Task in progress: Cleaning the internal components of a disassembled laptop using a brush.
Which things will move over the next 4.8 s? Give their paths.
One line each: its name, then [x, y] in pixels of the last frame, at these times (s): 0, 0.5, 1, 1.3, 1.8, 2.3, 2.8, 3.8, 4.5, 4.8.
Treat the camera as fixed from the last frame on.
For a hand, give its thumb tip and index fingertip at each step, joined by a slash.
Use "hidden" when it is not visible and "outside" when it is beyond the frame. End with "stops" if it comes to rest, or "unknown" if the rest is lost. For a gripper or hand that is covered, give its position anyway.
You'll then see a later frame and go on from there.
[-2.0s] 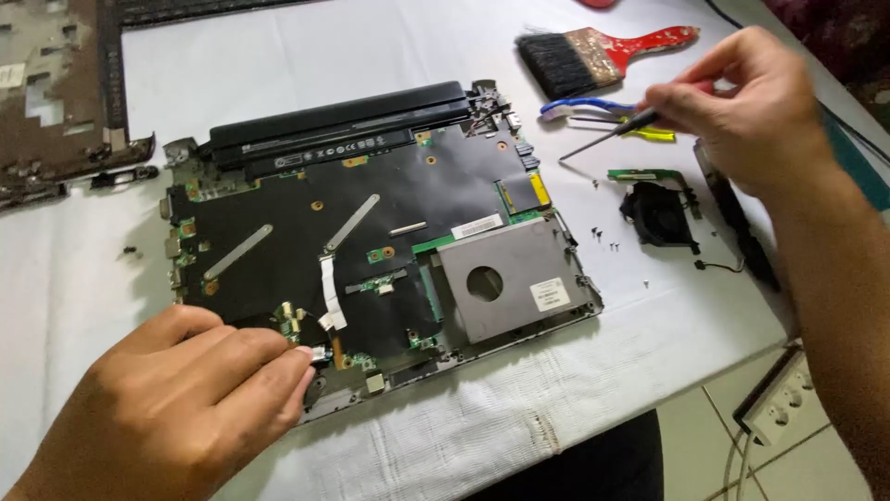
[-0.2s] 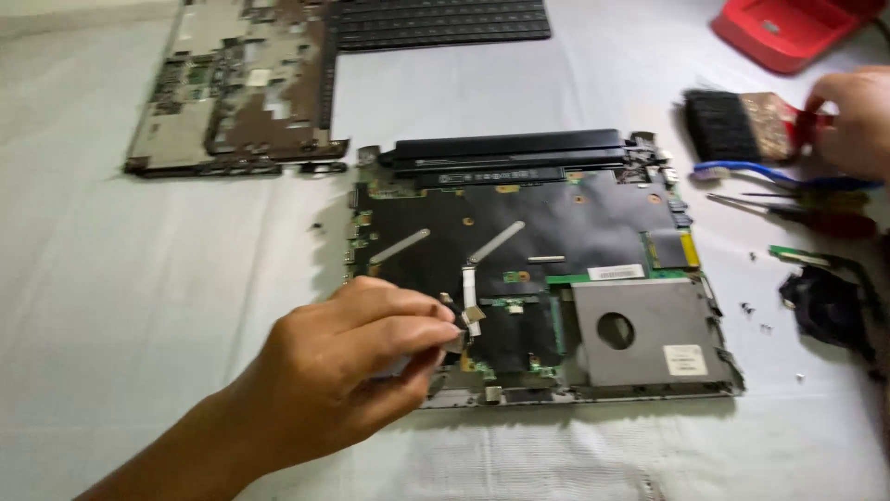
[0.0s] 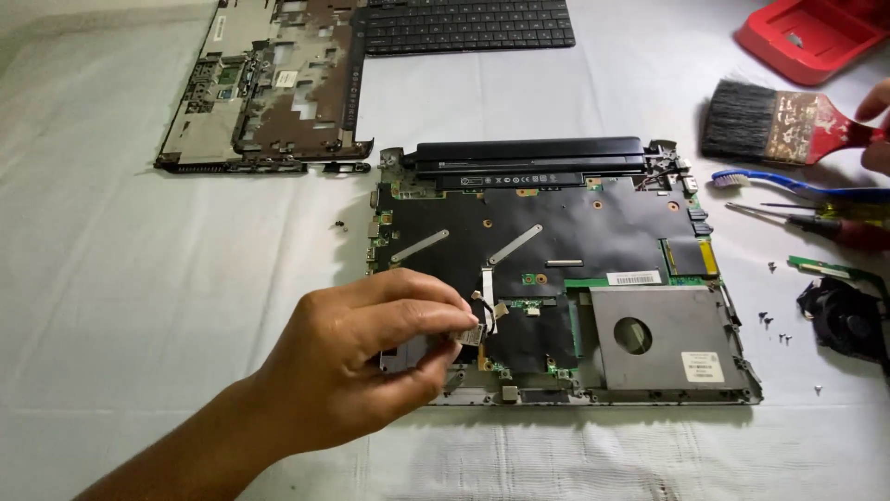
red-handled paintbrush: [807, 134] [815, 116] [826, 90] [791, 81] [564, 284] [570, 307] [589, 364] [585, 286] [567, 375] [611, 314]
small speaker module with wire: [469, 333] [454, 317] [448, 308] [450, 302] [436, 280] [432, 276] [427, 277] [416, 279] [422, 272] [425, 269]
left hand: [456, 352]/[472, 326] [447, 340]/[453, 292] [441, 334]/[440, 264] [445, 326]/[427, 240] [431, 310]/[389, 234] [425, 304]/[375, 252] [421, 301]/[390, 260] [418, 304]/[379, 211] [410, 295]/[404, 182] [419, 292]/[411, 198]

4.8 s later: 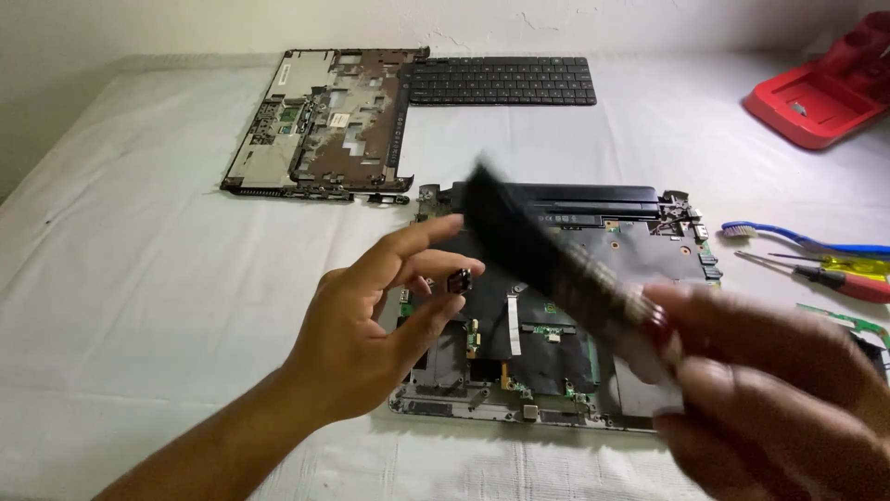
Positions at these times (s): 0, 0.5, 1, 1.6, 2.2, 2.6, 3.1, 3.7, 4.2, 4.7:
red-handled paintbrush: [619, 313] [576, 303] [542, 337] [531, 348] [602, 315] [553, 350] [565, 340] [565, 318] [526, 393] [531, 365]
small speaker module with wire: [459, 281] [457, 294] [453, 275] [448, 254] [458, 279] [454, 281] [449, 284] [447, 274] [444, 263] [458, 257]
left hand: [454, 300]/[450, 221] [467, 314]/[442, 225] [460, 309]/[432, 216] [455, 303]/[450, 242] [456, 305]/[455, 254] [458, 305]/[448, 256] [449, 302]/[448, 279] [447, 292]/[445, 268] [435, 283]/[423, 260] [440, 290]/[447, 253]
right hand: [645, 407]/[669, 317] [615, 397]/[611, 337] [593, 424]/[567, 371] [597, 431]/[564, 388] [637, 419]/[626, 337] [599, 405]/[574, 346] [613, 414]/[589, 364] [588, 414]/[570, 379] [586, 450]/[554, 404] [582, 451]/[554, 401]

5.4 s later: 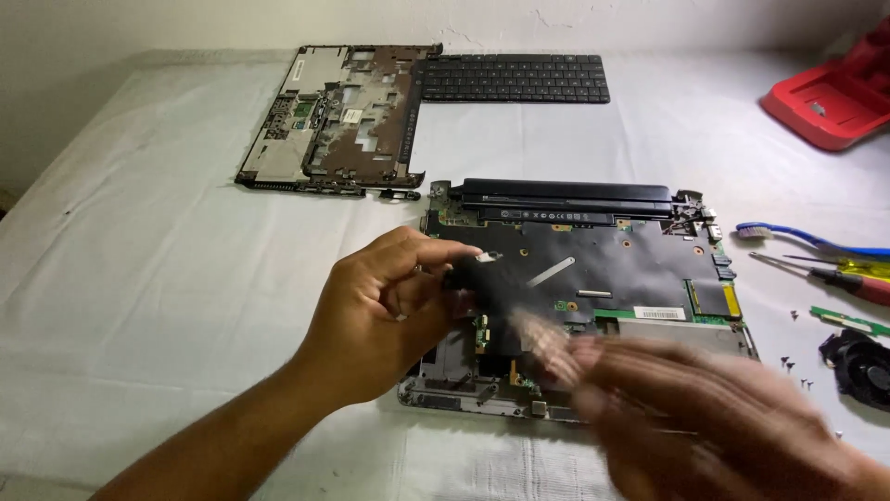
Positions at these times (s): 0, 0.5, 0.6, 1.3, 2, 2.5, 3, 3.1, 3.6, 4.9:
red-handled paintbrush: [556, 355] [548, 363] [589, 288] [567, 391] [560, 386] [571, 367] [594, 319] [567, 402] [591, 316] [840, 181]
small speaker module with wire: [463, 262] [465, 272] [462, 276] [455, 282] hidden hidden [460, 288] [460, 287] [460, 279] [482, 283]
left hand: [467, 300]/[475, 254] [470, 298]/[480, 262] [469, 298]/[482, 262] [448, 279]/[471, 253] [463, 292]/[475, 267] [449, 287]/[479, 268] [453, 283]/[476, 265] [458, 292]/[476, 263] [471, 300]/[478, 256] [475, 295]/[486, 277]
right hand: [608, 435]/[579, 384] [632, 423]/[600, 365] [648, 376]/[627, 324] [644, 463]/[616, 399] [613, 490]/[582, 428] [616, 459]/[585, 425] [623, 421]/[598, 391] [599, 468]/[579, 411] [612, 422]/[593, 376] [857, 156]/outside

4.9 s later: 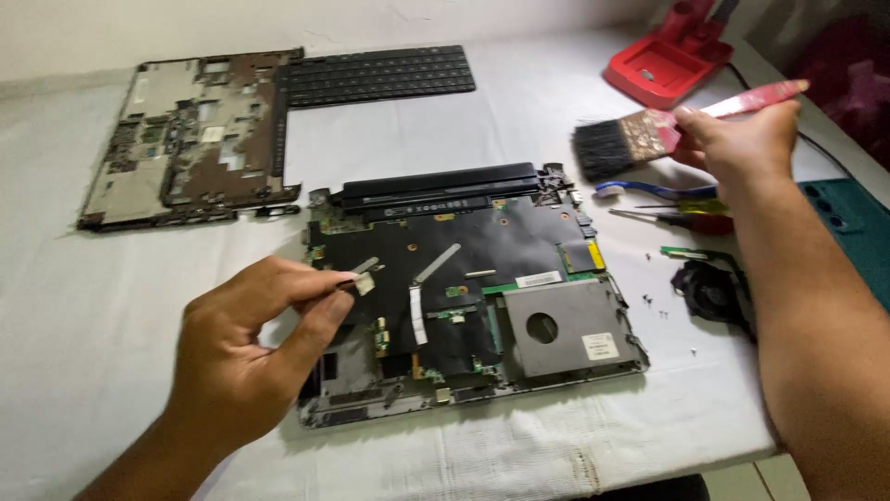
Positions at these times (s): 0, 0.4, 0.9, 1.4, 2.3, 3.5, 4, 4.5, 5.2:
red-handled paintbrush: [665, 134] [657, 146] [648, 147] [648, 147] [648, 147] [648, 147] [648, 147] [648, 147] [651, 128]
small speaker module with wire: [348, 287] [350, 294] [383, 340] [517, 338] [703, 335] [677, 332] stops
left hand: [341, 301]/[352, 280] [349, 314]/[354, 292] [374, 361]/[385, 323] [391, 385]/[404, 343] [377, 375]/[387, 343] [389, 373]/[395, 348] [364, 340]/[360, 334] [371, 345]/[374, 326] [396, 368]/[419, 311]
right hand: [672, 111]/[718, 112] [669, 131]/[750, 123] [475, 291]/[459, 240] [556, 350]/[549, 341] [732, 340]/[724, 327] [724, 376]/[704, 343] [692, 334]/[682, 294] [668, 129]/[660, 110] [640, 93]/[665, 119]

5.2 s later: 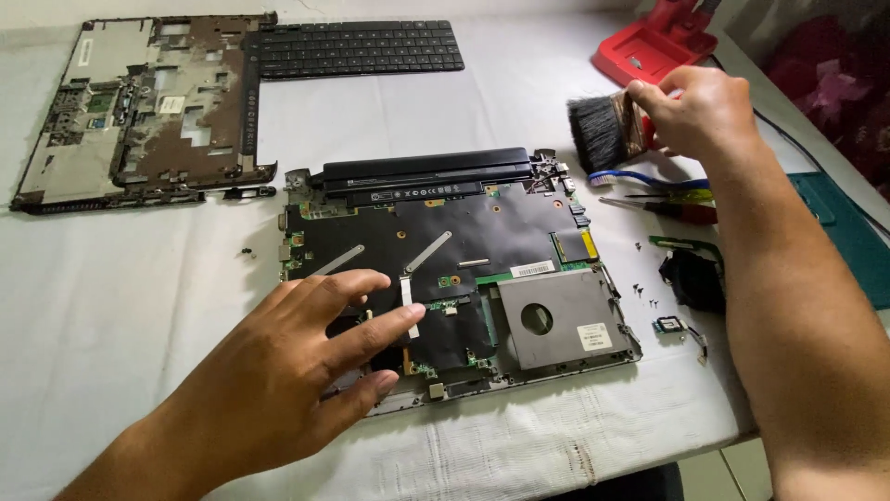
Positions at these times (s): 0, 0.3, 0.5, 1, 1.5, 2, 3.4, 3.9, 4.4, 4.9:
red-handled paintbrush: [640, 122] [637, 101] [632, 99] [510, 282] [519, 278] [569, 201] [615, 152] [645, 196] [646, 122] [585, 85]
left hand: [389, 376]/[414, 316] [392, 379]/[411, 303] [395, 383]/[412, 308] [414, 398]/[411, 323] [413, 395]/[408, 301] [407, 390]/[407, 291] [404, 395]/[406, 290] stops
right hand: [631, 86]/[654, 114] [626, 71]/[655, 79] [617, 76]/[653, 63] [497, 350]/[490, 258] [488, 357]/[492, 266] [517, 232]/[552, 165] [604, 179]/[614, 115] [655, 195]/[617, 187] [655, 110]/[629, 92] [583, 95]/[584, 40]

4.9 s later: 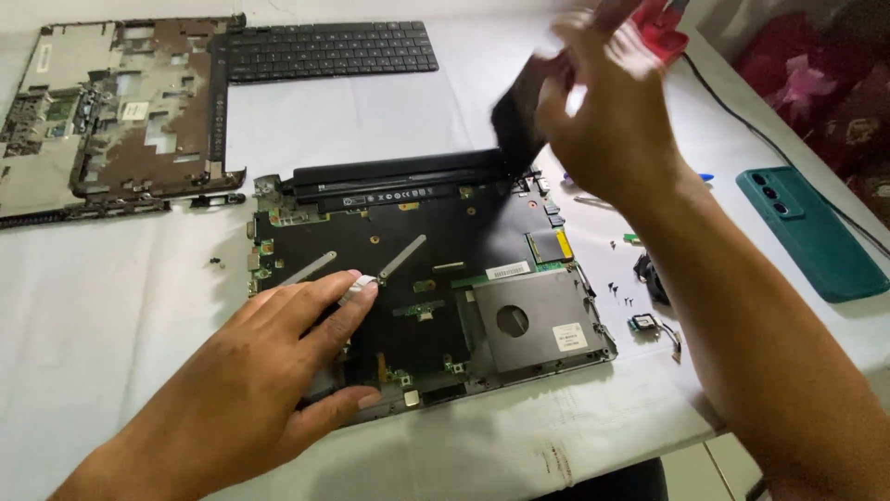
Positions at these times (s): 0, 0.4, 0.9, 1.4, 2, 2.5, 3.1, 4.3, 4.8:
red-handled paintbrush: [553, 81] [578, 71] [492, 130] [446, 70] [166, 119] [175, 92] [174, 80] [85, 187] [145, 233]
left hand: [371, 398]/[373, 289] [370, 397]/[372, 291] [375, 401]/[371, 288] [355, 400]/[344, 279] [332, 369]/[274, 336] [330, 374]/[279, 331] [323, 378]/[285, 310] [91, 247]/[128, 228] [128, 249]/[136, 264]
right hand: [551, 91]/[551, 35] [568, 106]/[556, 72] [513, 141]/[500, 110] [455, 137]/[417, 92] [222, 158]/[127, 118] [197, 146]/[159, 127] [195, 140]/[193, 140] [149, 270]/[142, 270] [203, 300]/[185, 299]

